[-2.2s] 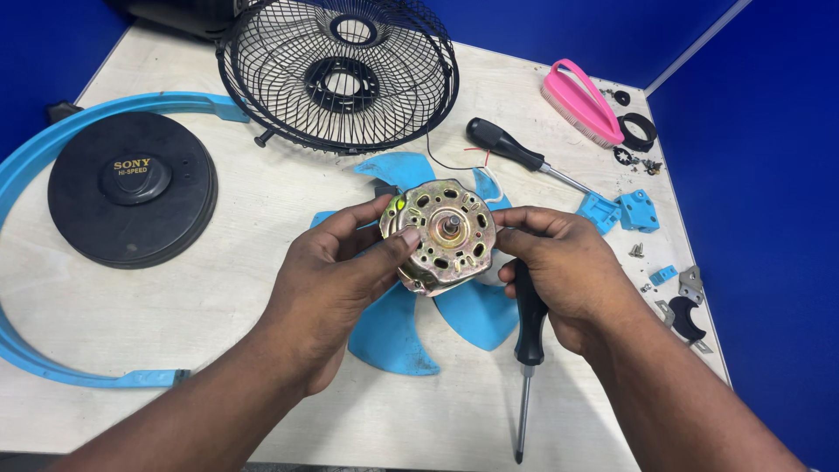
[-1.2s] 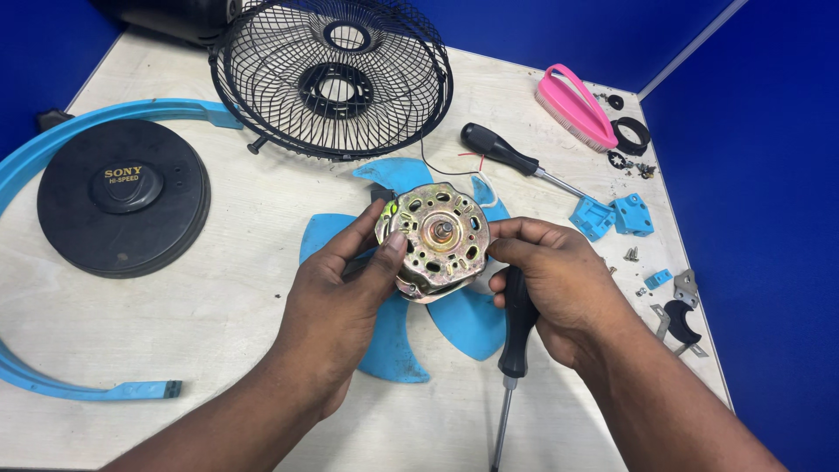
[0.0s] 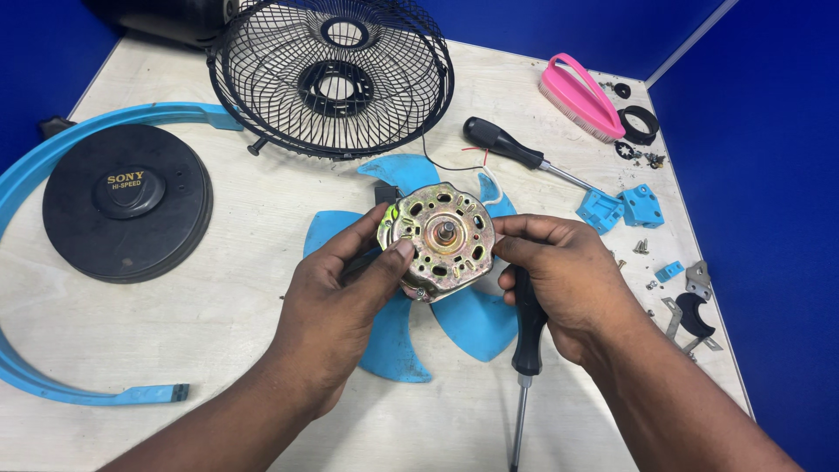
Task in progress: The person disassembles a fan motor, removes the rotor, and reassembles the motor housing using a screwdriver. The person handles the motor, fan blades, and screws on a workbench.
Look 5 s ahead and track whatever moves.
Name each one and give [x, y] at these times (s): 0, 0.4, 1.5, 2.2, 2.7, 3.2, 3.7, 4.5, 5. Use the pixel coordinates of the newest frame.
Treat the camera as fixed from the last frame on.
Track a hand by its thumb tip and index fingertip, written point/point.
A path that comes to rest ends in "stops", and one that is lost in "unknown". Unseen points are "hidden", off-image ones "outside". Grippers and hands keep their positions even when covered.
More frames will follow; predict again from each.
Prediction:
round metal motor end cover: [440, 237] [439, 234] [433, 232] [433, 231] [436, 216] [459, 155] [495, 144] [404, 302] [404, 300]
black-handled Phillips screwdriver: [527, 361] [535, 373] [533, 406] [529, 404] [524, 390] [515, 316] [530, 328] [558, 414] [613, 342]
fan motor with blue blades: [427, 303] [429, 296] [461, 311] [460, 308] [534, 219] stops
left hand: [405, 248]/[394, 213] [398, 222]/[389, 200] [394, 195]/[404, 223] [398, 208]/[405, 222] [394, 195]/[403, 209] [415, 139]/[428, 145] [450, 127]/[459, 132] [370, 304]/[366, 303] [430, 350]/[384, 260]
right hand: [492, 240]/[478, 238] [489, 259]/[478, 253] [488, 269]/[479, 278] [482, 266]/[475, 278] [481, 251]/[475, 262] [503, 187]/[495, 194] [537, 189]/[531, 195] [485, 302]/[477, 304] [642, 197]/[647, 182]

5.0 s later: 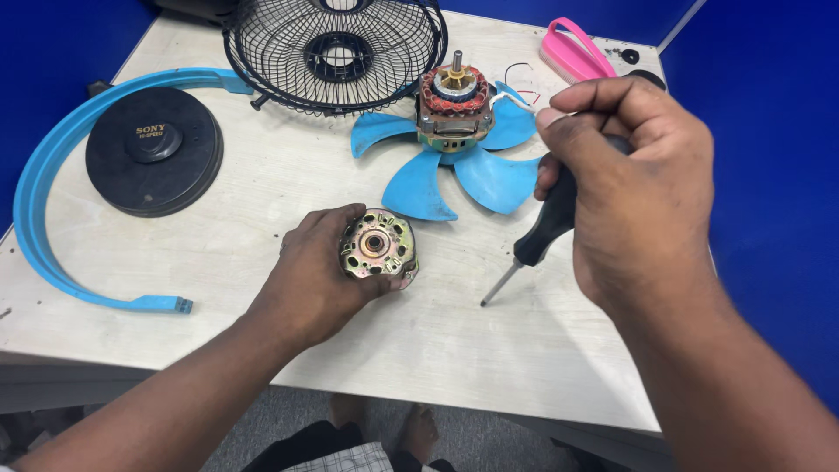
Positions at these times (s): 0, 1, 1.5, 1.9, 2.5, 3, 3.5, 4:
round metal motor end cover: [378, 246] [406, 257] [386, 263] stops
black-handled Phillips screwdriver: [531, 249] [586, 261] [670, 408] [629, 360] [547, 262] [438, 233] [439, 255] [534, 331]
bent metal bracket: [617, 251] [617, 251] [667, 269] [663, 267] [546, 226] [369, 226] [370, 231] [408, 207]
left hand: [396, 286]/[358, 210] [428, 278]/[424, 199] [509, 291]/[528, 248] [520, 299]/[532, 261] [498, 284]/[527, 227] [367, 248]/[375, 232] [363, 253]/[371, 243] [369, 281]/[341, 225]
right hand: [545, 114]/[552, 103] [563, 252]/[564, 258] [649, 304]/[661, 303] [652, 301]/[657, 301] [531, 258]/[535, 255] [405, 232]/[413, 226] [390, 265]/[409, 256] [434, 238]/[446, 230]

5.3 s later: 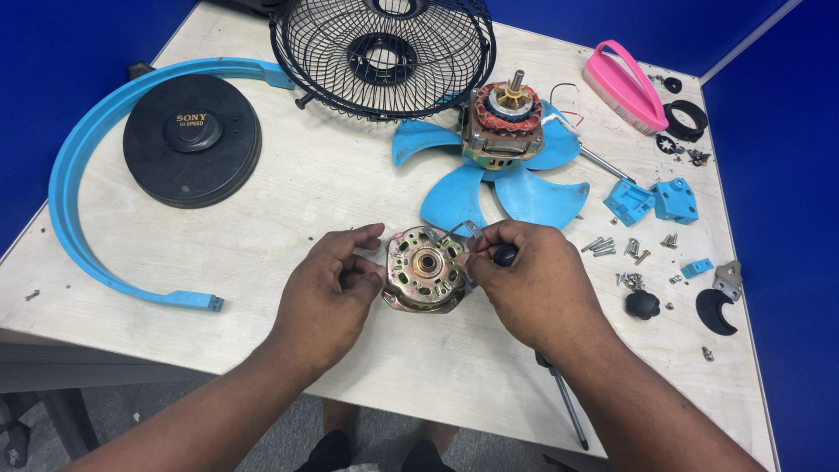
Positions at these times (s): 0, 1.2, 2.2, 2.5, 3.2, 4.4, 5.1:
black-handled Phillips screwdriver: [545, 359] [483, 271] [491, 281] [492, 283] [494, 285] [503, 266] [522, 293]
bent metal bracket: [463, 228] [437, 255] [432, 254] [433, 254] [433, 254] [435, 256] [442, 260]
left hand: [378, 276]/[382, 227] [404, 271]/[401, 256] [399, 267]/[401, 253] [400, 267]/[400, 253] [405, 262]/[404, 254] [400, 265]/[403, 251] [416, 271]/[413, 265]
right hand: [466, 262]/[473, 258] [447, 282]/[455, 259] [456, 288]/[460, 275] [457, 287]/[463, 276] [457, 289]/[461, 277] [489, 275]/[502, 233] [498, 289]/[498, 273]

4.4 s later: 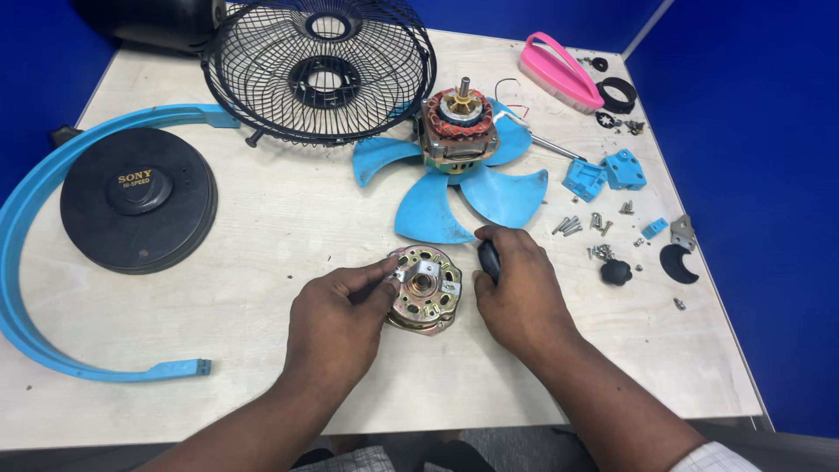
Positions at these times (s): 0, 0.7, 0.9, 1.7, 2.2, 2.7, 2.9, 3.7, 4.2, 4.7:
black-handled Phillips screwdriver: [492, 265] [511, 287] [536, 331] stops
bent metal bracket: [427, 269] [436, 271] [442, 274] [452, 271] stops
left hand: [396, 284]/[395, 270] [413, 287]/[407, 281] [417, 291]/[415, 274] [432, 294]/[428, 275] [429, 299]/[423, 284] [437, 294]/[430, 281] [439, 294]/[432, 278] [438, 294]/[429, 279] stops
right hand: [480, 276]/[484, 234] [494, 288]/[490, 273] [523, 285]/[519, 272] [612, 286]/[606, 283] [615, 294]/[617, 276] [618, 293]/[624, 273] [595, 298]/[595, 281] [630, 303]/[654, 279] [613, 302]/[627, 279] [656, 298]/[656, 287]

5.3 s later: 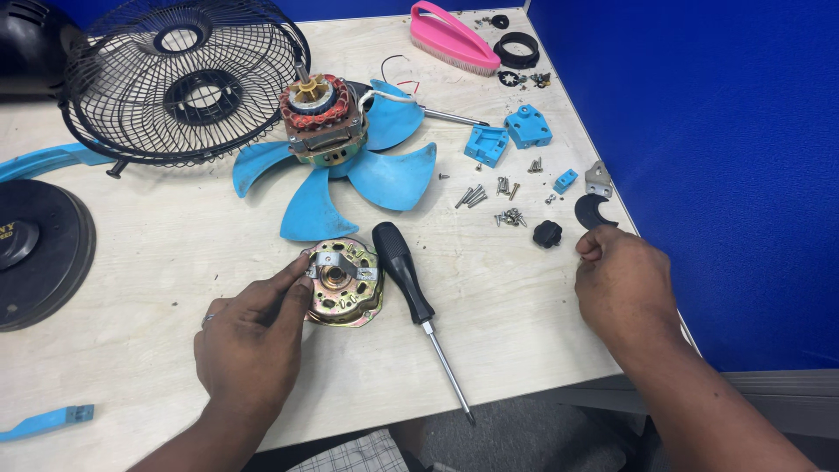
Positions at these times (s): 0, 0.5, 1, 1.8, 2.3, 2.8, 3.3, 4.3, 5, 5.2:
black-handled Phillips screwdriver: [421, 311] [421, 311] [421, 311] [421, 311] [421, 311] [421, 311] [421, 311] [421, 311] [419, 251] [396, 197]
bent metal bracket: [328, 260] [334, 259] [340, 262] [352, 267] [351, 262] [352, 265] stops
small silver screw: hidden [408, 246] [305, 254] [297, 271] [293, 268] [296, 269] [297, 271] [307, 275] stops
left hand: [311, 290]/[308, 271] [300, 285]/[291, 258] [297, 276]/[297, 271] [306, 280]/[307, 275] [304, 277]/[306, 285] [306, 273]/[307, 285] [307, 280]/[306, 287] [318, 283]/[311, 281] [317, 289]/[315, 276] [323, 282]/[316, 277]
right hand: [587, 265]/[584, 256] [412, 251]/[408, 243] [322, 248]/[318, 246] [307, 264]/[265, 233] [303, 264]/[267, 229] [304, 270]/[266, 226] [316, 264]/[279, 236] [398, 225]/[394, 224] [399, 210]/[407, 153] [395, 148]/[397, 82]

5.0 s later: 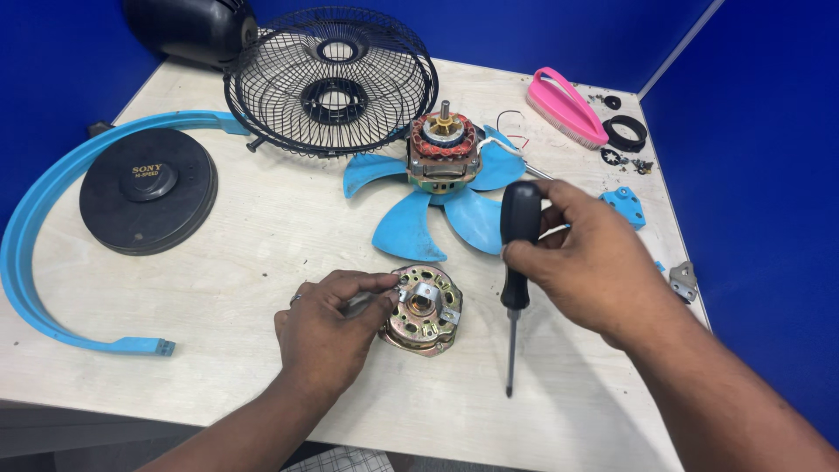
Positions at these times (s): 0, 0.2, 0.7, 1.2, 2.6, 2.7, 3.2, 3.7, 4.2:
black-handled Phillips screwdriver: [515, 294] [521, 240] [468, 176] [420, 193] [439, 219] [435, 219] [425, 225] [360, 227] [391, 221]
bent metal bracket: [426, 291] [429, 290] [434, 296] [435, 293] [438, 303] stops
right hand: [503, 250]/[520, 198] [526, 194]/[541, 135] [511, 132]/[549, 54] [473, 162]/[501, 82] [486, 192]/[522, 99] [480, 195]/[519, 91] [466, 207]/[497, 93] [392, 191]/[368, 89] [435, 183]/[445, 77]

